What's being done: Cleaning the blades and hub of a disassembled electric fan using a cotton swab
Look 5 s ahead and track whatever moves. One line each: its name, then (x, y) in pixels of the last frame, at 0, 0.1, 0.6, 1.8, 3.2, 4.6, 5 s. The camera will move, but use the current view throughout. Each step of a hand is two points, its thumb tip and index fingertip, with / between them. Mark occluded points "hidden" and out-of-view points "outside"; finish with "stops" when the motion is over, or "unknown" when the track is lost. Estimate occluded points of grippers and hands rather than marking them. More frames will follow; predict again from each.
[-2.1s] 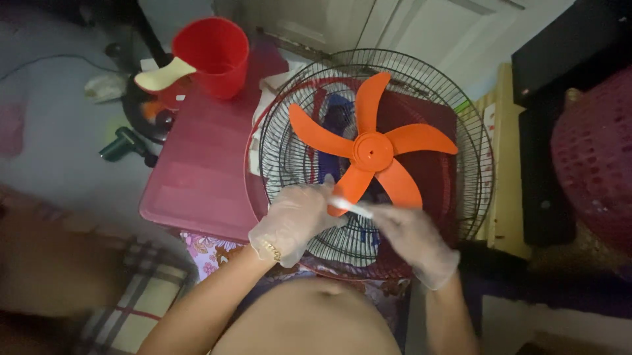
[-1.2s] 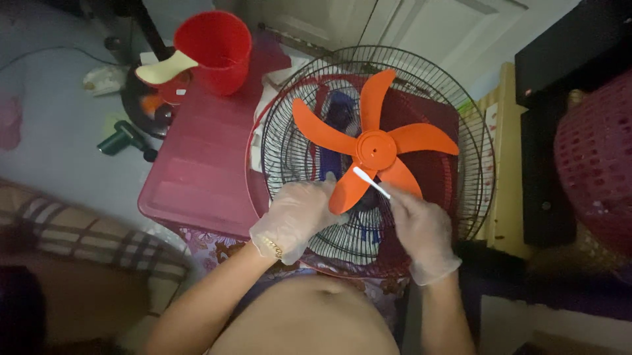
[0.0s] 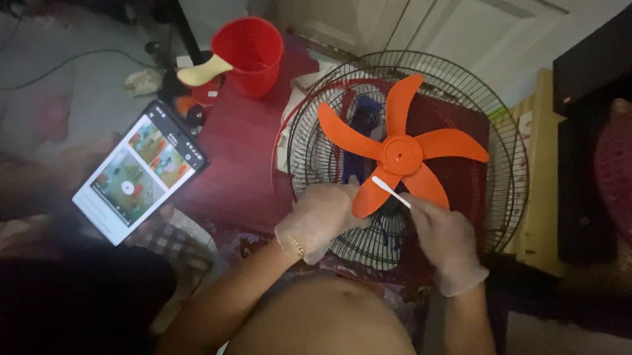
white toothbrush-like cleaning swab: (392, 192) (378, 207) (391, 192) (380, 205) (418, 171) (422, 171) (431, 166)
right hand: (413, 210)/(406, 210) (407, 213)/(400, 209) (415, 213)/(406, 203) (410, 210)/(400, 204) (432, 202)/(428, 173) (437, 198)/(432, 170) (440, 197)/(435, 170)

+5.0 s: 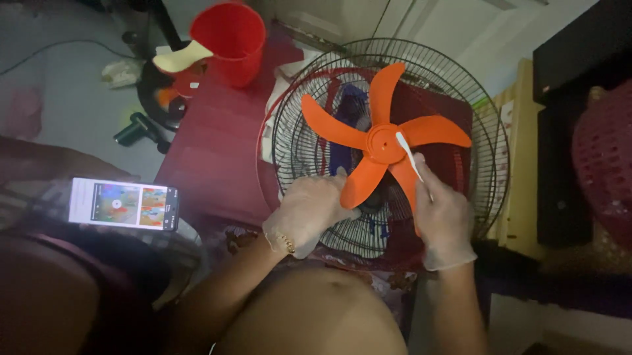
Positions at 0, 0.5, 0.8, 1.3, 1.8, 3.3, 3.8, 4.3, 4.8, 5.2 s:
white toothbrush-like cleaning swab: (410, 157) (384, 166) (384, 164) (386, 169) (391, 168) (395, 168) (394, 170) (396, 167) (406, 163) (397, 165)
left hand: (356, 215)/(339, 180) (349, 215)/(333, 178) (349, 219)/(337, 184) (347, 213)/(332, 187) (350, 224)/(331, 194) (352, 225)/(335, 189) (353, 225)/(333, 193) (350, 225)/(333, 189) (353, 226)/(334, 187) (351, 225)/(332, 195)
right hand: (421, 186)/(414, 160) (405, 192)/(398, 170) (407, 192)/(402, 172) (408, 195)/(408, 180) (407, 197)/(404, 179) (413, 195)/(411, 178) (411, 197)/(410, 177) (412, 196)/(411, 178) (420, 192)/(417, 171) (415, 194)/(414, 176)

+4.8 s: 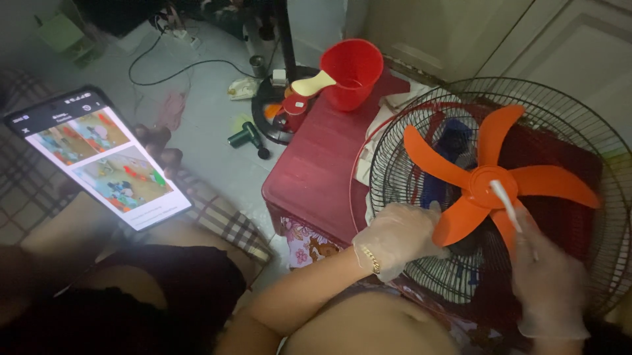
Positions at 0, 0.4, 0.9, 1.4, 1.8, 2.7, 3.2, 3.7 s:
white toothbrush-like cleaning swab: (508, 206) (496, 207) (517, 202) (501, 204) (495, 207) (505, 199) (494, 203) (502, 204)
left hand: (442, 257)/(425, 214) (440, 256)/(422, 221) (441, 258)/(424, 215) (436, 247)/(420, 220) (450, 250)/(424, 230) (447, 247)/(427, 223) outside unknown
right hand: (521, 241)/(520, 218) (513, 242)/(514, 222) (524, 243)/(524, 211) (509, 240)/(510, 217) (518, 240)/(512, 218) (518, 241)/(515, 218) (506, 239)/(507, 213) (515, 246)/(515, 220)

